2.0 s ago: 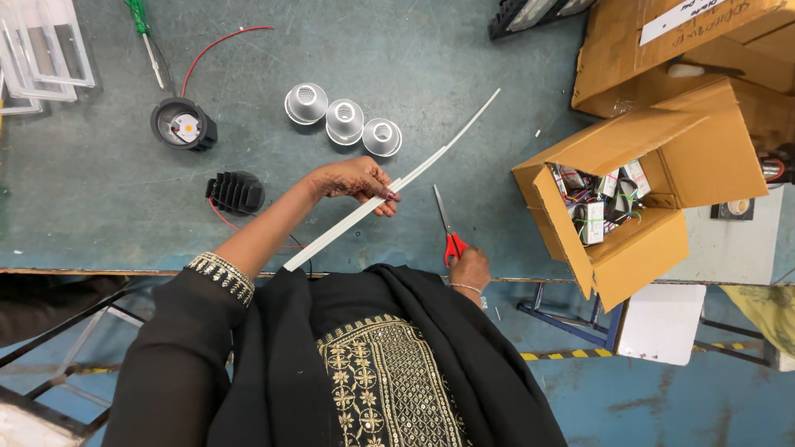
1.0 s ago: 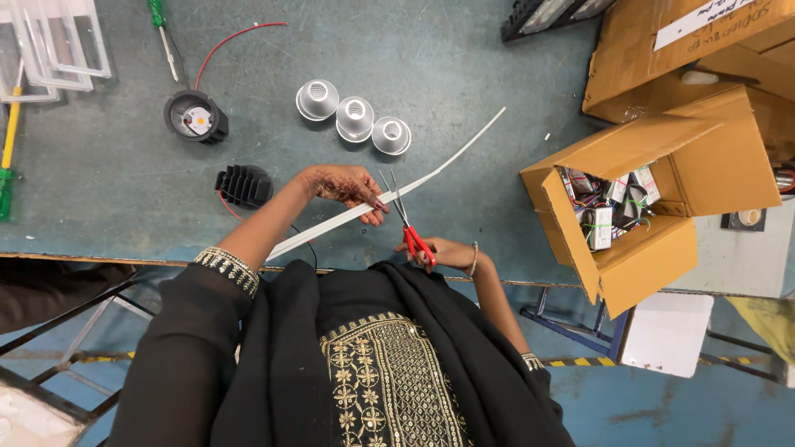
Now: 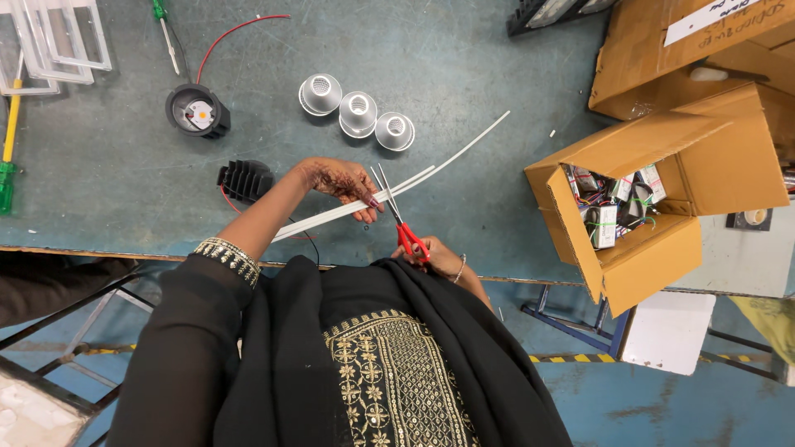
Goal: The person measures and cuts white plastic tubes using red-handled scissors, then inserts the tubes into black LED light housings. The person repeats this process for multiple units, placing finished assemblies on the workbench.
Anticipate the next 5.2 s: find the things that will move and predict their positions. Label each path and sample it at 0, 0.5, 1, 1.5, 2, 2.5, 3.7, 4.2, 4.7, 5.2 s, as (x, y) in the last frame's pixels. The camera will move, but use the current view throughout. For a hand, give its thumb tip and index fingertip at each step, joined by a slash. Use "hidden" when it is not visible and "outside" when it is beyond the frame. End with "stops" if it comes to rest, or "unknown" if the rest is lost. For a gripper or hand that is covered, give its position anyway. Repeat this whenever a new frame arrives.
red-handled scissors: (401, 225) (402, 228) (408, 229) (467, 209) (412, 196) stops
bunch of white plastic tubes: (333, 215) (335, 216) (332, 212) (274, 169) (227, 166) (171, 65) outside outside outside hidden
long white plastic tube: hidden hidden (455, 147) (438, 116) stops
short white plastic tube: hidden hidden (400, 164) (345, 151) stops
left hand: (373, 202)/(379, 210) (370, 202)/(378, 210) (371, 195)/(380, 200) (259, 108)/(270, 100) (172, 99)/(189, 84) (189, 105)/(211, 103) outside outside outside outside
right hand: (413, 246)/(398, 255) (415, 248)/(405, 261) (417, 247)/(414, 256) (465, 230)/(471, 235) (328, 202)/(315, 196) (207, 135)/(206, 150) (301, 145)/(300, 150) unknown

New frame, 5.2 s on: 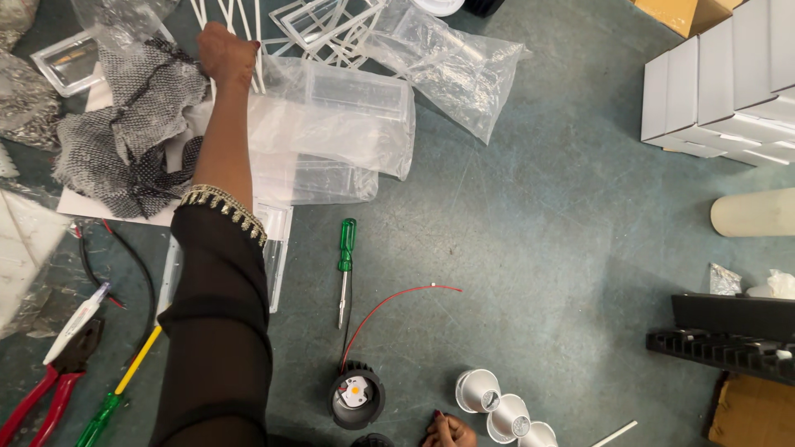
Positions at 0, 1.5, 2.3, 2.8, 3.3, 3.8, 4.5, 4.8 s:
white plastic tube: (209, 50) (391, 368) (448, 346) (538, 348) (304, 427) outside outside hidden
left hand: (251, 41)/(226, 39) (401, 384)/(431, 362) (467, 330)/(491, 319) (556, 349)/(568, 346) (318, 424)/(324, 422) outside outside outside
right hand: (435, 408)/(429, 428) outside outside outside outside outside outside outside

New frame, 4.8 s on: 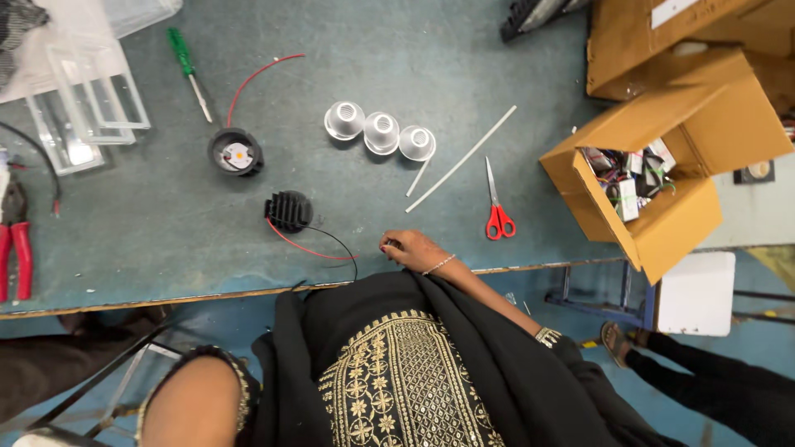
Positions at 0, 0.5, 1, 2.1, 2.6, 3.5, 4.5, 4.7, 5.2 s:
white plastic tube: hidden hidden hidden hidden (51, 38) (343, 172) (326, 216) (331, 214) (317, 212)
long white plastic tube: (463, 160) (463, 160) (476, 169) (456, 185) (453, 204) (349, 223) (370, 297) (373, 301) (370, 280)
short white plastic tube: (417, 178) (417, 178) (417, 178) (446, 187) (444, 212) (356, 231) (387, 295) (387, 302) hidden
left hand: (233, 237)/(239, 235) (273, 242)/(276, 243) (260, 258)/(262, 258) (148, 213)/(146, 217) (61, 30)/(74, 25) (349, 189)/(366, 177) (352, 256)/(378, 245) (358, 255)/(381, 247) (345, 238)/(367, 232)
right hand: (387, 249)/(386, 247) (456, 166)/(474, 166) (468, 163)/(476, 162) (449, 176)/(450, 186) (452, 204)/(455, 214) (360, 203)/(350, 204) (370, 254)/(362, 271) (372, 256)/(365, 275) (380, 263)/(375, 280)

